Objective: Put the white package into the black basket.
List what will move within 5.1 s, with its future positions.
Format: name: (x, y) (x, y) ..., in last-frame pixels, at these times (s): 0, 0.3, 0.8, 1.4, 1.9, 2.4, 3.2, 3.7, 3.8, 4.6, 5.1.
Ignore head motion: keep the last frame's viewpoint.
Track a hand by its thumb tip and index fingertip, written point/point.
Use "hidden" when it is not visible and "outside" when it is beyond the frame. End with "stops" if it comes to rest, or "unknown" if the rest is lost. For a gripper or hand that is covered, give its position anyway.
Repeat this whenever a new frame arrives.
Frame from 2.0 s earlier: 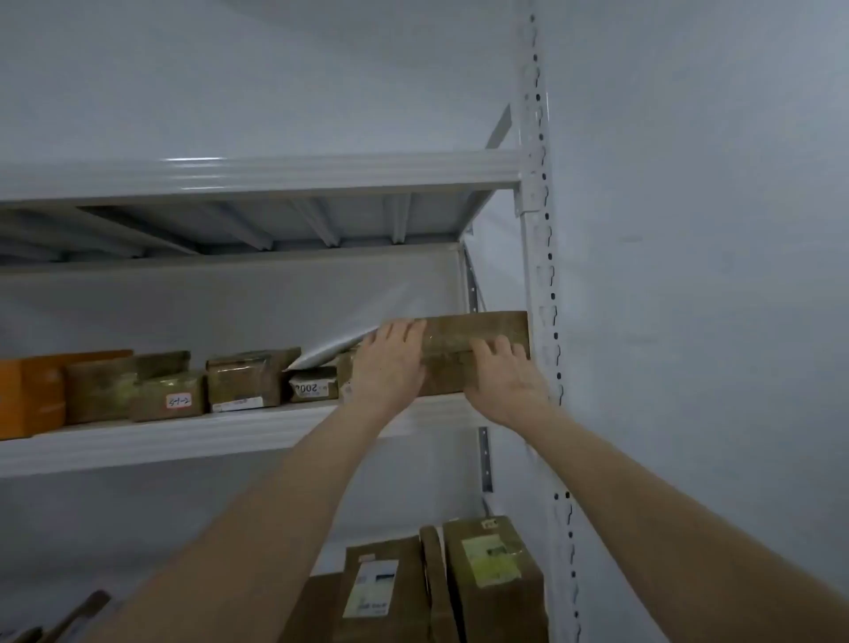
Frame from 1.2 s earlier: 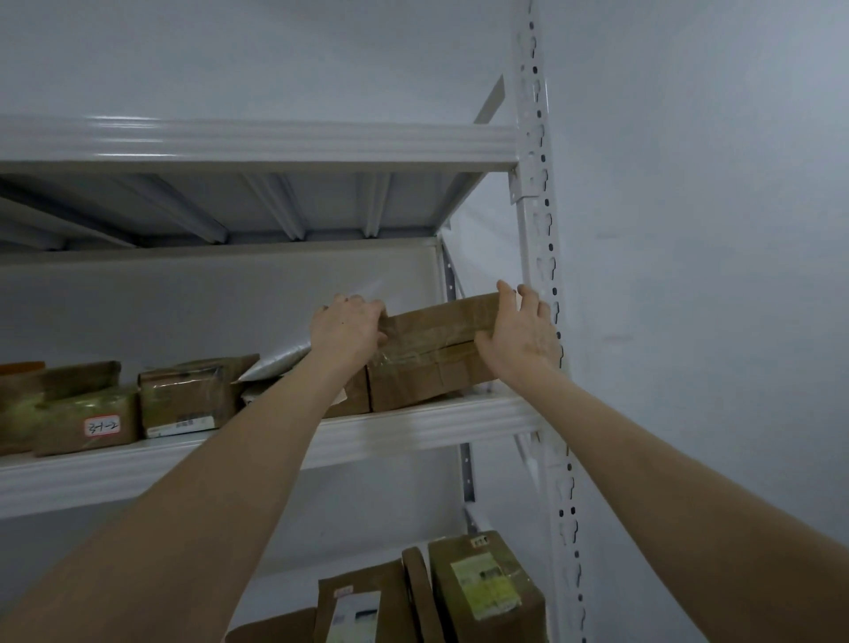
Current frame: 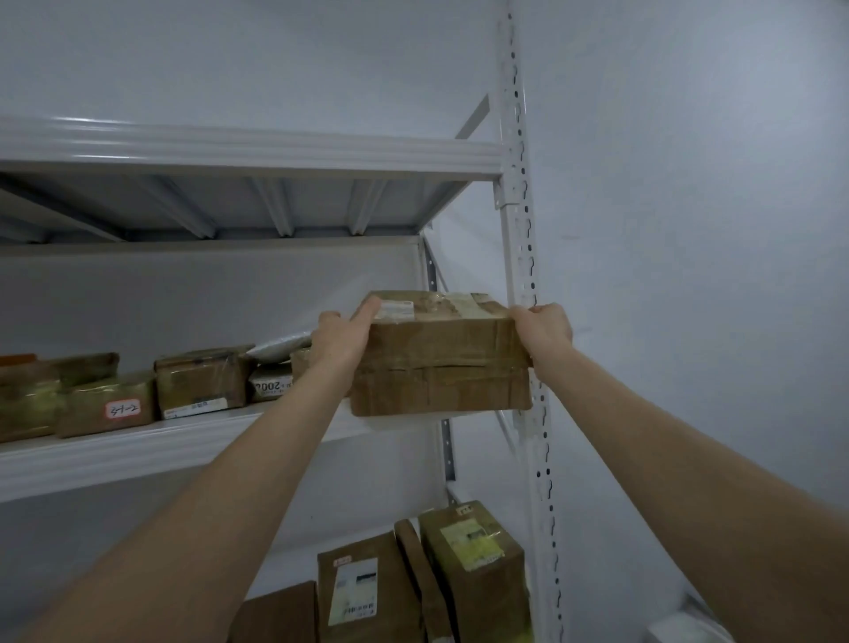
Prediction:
large taped cardboard box: (440, 355) (444, 348) (456, 324) (452, 353) (460, 355) (450, 348) (444, 342) stops
white plastic mailer package: (279, 346) (279, 346) (279, 346) (279, 346) (279, 346) (279, 346) (279, 346) (294, 345) (295, 345) (292, 358) (260, 358)
left hand: (373, 294)/(339, 314) (410, 332)/(384, 331) (438, 378)/(390, 312) (427, 416)/(379, 343) (419, 367)/(394, 320) (390, 349)/(355, 293) (354, 369)/(347, 323) (277, 360)/(270, 343) (259, 349)/(266, 350) (256, 394)/(243, 362) (240, 398)/(227, 381)
right hand: (503, 300)/(516, 315) (489, 345)/(518, 341) (491, 362)/(514, 318) (485, 402)/(495, 351) (486, 359)/(476, 308) (441, 374)/(420, 304) (408, 354)/(409, 307) (363, 333)/(357, 310) (343, 333)/(351, 310) (332, 385)/(337, 377) (340, 384)/(342, 377)

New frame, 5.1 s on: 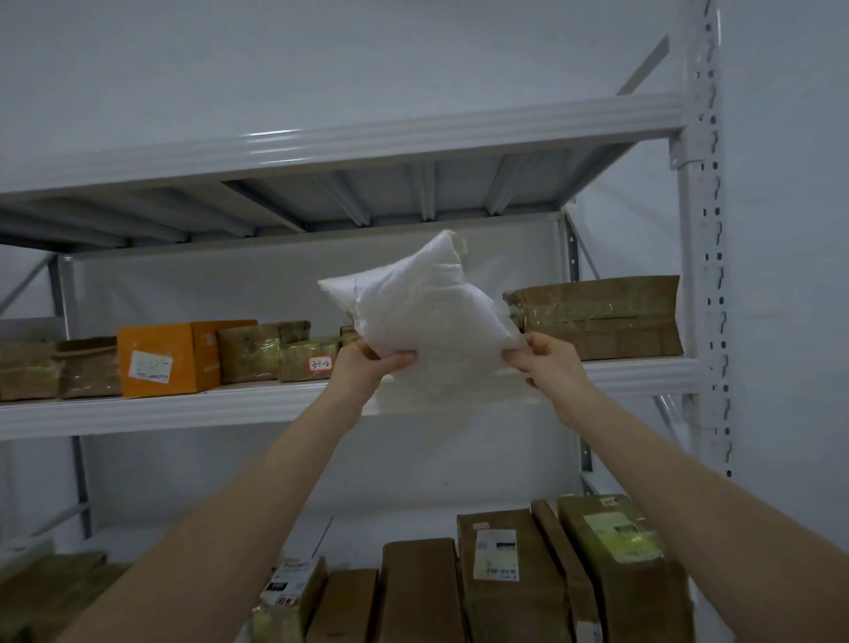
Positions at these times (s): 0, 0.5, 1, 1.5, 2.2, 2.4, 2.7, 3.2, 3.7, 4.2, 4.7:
white plastic mailer package: (431, 325) (449, 378) (467, 375) (454, 375) (450, 475) (452, 493) (453, 518) (435, 583) outside outside outside
left hand: (414, 359)/(404, 344) (421, 349)/(421, 316) (423, 394)/(411, 390) (404, 385)/(402, 382) (400, 446)/(369, 431) (404, 503)/(395, 488) (404, 530)/(395, 511) (384, 611)/(374, 575) outside outside outside
right hand: (501, 353)/(502, 347) (481, 361)/(480, 373) (487, 381)/(493, 368) (495, 398)/(510, 423) (482, 461)/(485, 460) (483, 483)/(487, 477) (487, 514)/(494, 510) (473, 601)/(481, 574) outside outside outside

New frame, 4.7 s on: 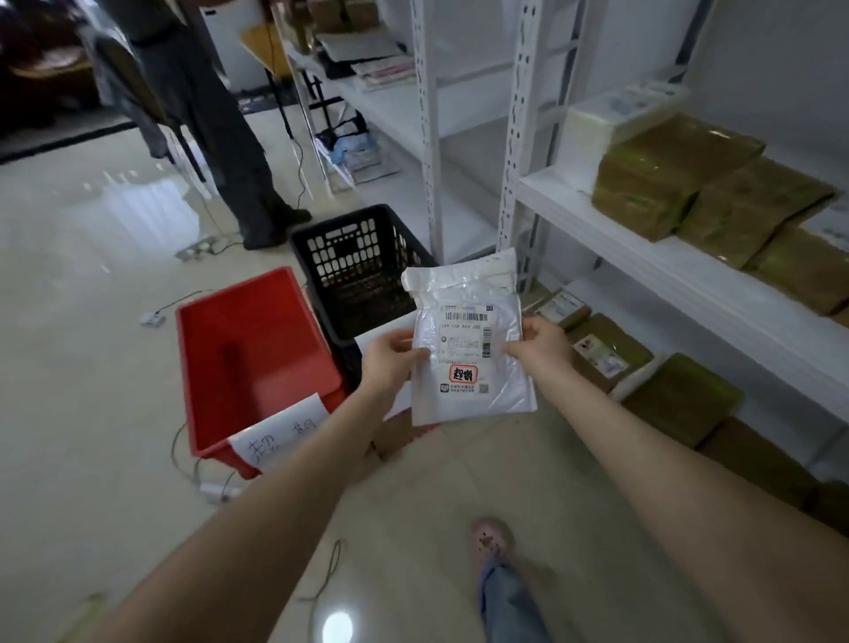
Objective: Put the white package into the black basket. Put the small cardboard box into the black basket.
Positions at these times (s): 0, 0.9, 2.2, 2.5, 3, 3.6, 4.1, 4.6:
white plastic mailer package: (468, 341) (374, 273) (376, 287) (376, 287) (376, 287) (376, 287) (376, 287) hidden
left hand: (427, 353)/(424, 335) (356, 278)/(348, 278) (367, 293)/(354, 272) (370, 284)/(358, 256) (381, 298)/(370, 259) (470, 373)/(460, 316) (685, 414)/(718, 334) unknown
right hand: (502, 346)/(505, 331) (390, 258)/(392, 252) (385, 286)/(383, 268) (390, 277)/(389, 256) (414, 283)/(414, 252) (514, 356)/(515, 309) (773, 442)/(797, 372) unknown

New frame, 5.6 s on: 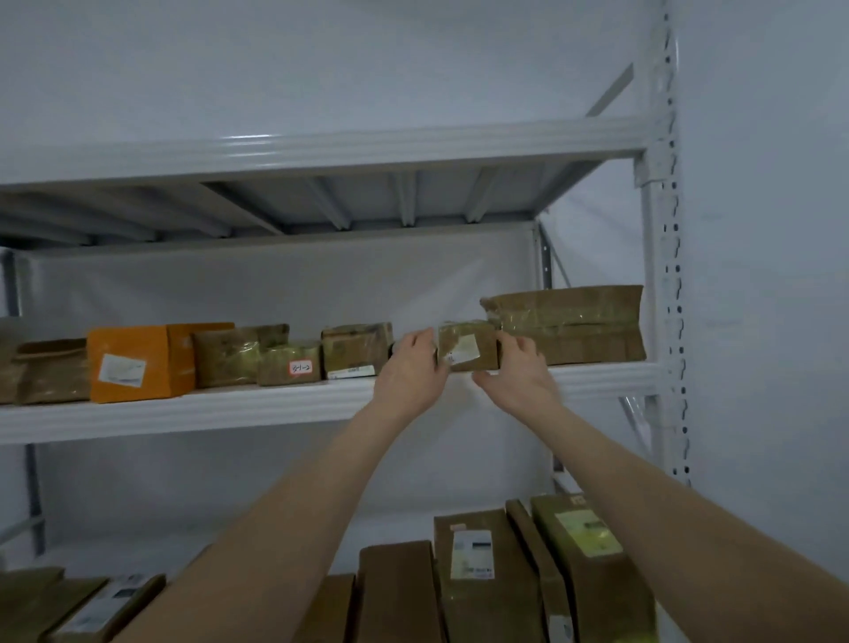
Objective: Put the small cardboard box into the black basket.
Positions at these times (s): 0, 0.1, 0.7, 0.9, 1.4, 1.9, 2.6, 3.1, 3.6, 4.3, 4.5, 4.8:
long narrow cardboard box: (468, 346) (465, 342) (470, 348) (468, 333) (472, 291) (472, 323) (458, 343) (480, 343) stops
small flat box printed 200: (433, 356) (433, 356) (433, 356) (433, 356) (433, 356) (433, 356) (425, 356) (425, 359) (414, 360) stops
left hand: (446, 355)/(429, 324) (445, 340)/(423, 311) (447, 316)/(446, 332) (452, 336)/(449, 330) (472, 322)/(462, 300) (449, 302)/(451, 303) (421, 357)/(429, 355) (407, 354)/(410, 350) (395, 348)/(407, 339) (333, 316)/(333, 328) (326, 310)/(327, 325) (332, 343)/(314, 339)
right hand: (474, 369)/(497, 332) (468, 354)/(497, 319) (484, 314)/(488, 328) (483, 334)/(494, 326) (474, 327)/(490, 315) (480, 307)/(485, 291) (469, 348)/(463, 313) (438, 361)/(449, 349) (426, 360)/(419, 355) (369, 313)/(378, 333) (377, 308)/(388, 323) (376, 339)/(409, 327)

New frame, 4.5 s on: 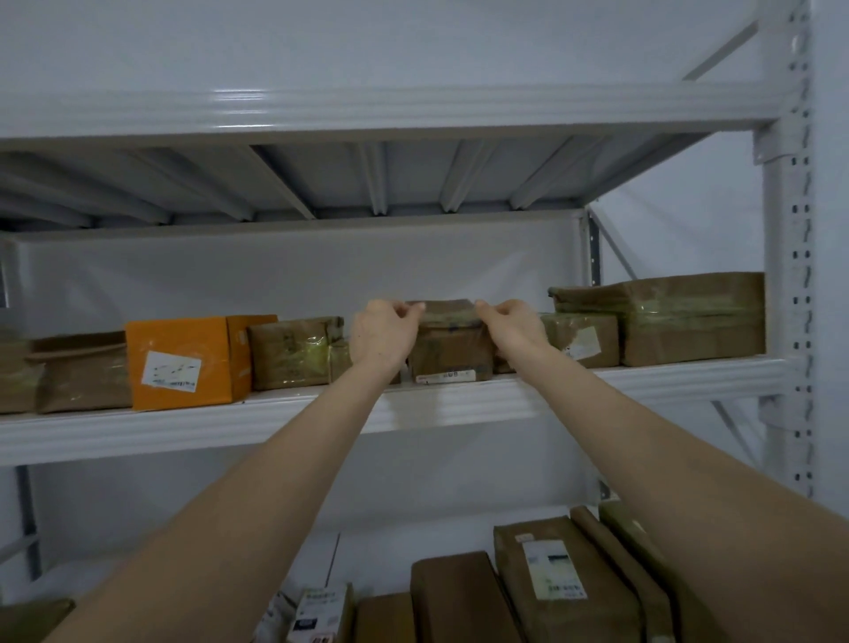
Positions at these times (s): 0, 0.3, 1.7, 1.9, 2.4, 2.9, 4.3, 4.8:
small cardboard box with 010 label: (448, 342) (470, 354) (482, 369) (471, 369) (463, 379) (484, 441) (512, 618) outside
left hand: (417, 300)/(414, 318) (440, 339)/(405, 334) (418, 398)/(429, 346) (408, 414)/(415, 358) (455, 389)/(433, 407) (429, 418)/(410, 392) outside/(435, 548) outside
right hand: (475, 298)/(482, 316) (491, 335)/(515, 320) (543, 355)/(523, 383) (511, 375)/(515, 389) (478, 398)/(497, 388) (540, 423)/(589, 383) (525, 642)/(538, 550) outside

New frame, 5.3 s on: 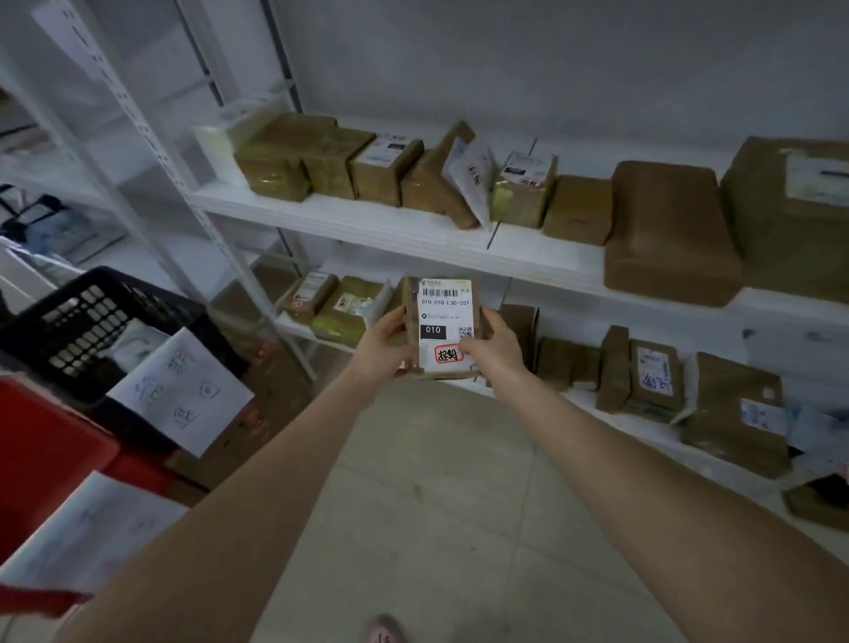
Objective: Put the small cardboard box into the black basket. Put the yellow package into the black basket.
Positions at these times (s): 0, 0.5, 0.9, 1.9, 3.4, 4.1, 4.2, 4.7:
small cardboard box with 010 label: (442, 327) (278, 366) (167, 354) (89, 336) (80, 371) (80, 371) (80, 371) hidden
left hand: (427, 351)/(412, 304) (255, 384)/(243, 355) (142, 369)/(131, 347) (73, 340)/(63, 338) (99, 342)/(77, 322) (174, 311)/(181, 278) (188, 306)/(201, 273) (322, 305)/(343, 247)
right hand: (462, 351)/(477, 307) (294, 379)/(301, 345) (185, 360)/(194, 328) (105, 329)/(101, 326) (104, 329)/(100, 311) (194, 309)/(201, 277) (215, 308)/(223, 272) (365, 311)/(387, 259)

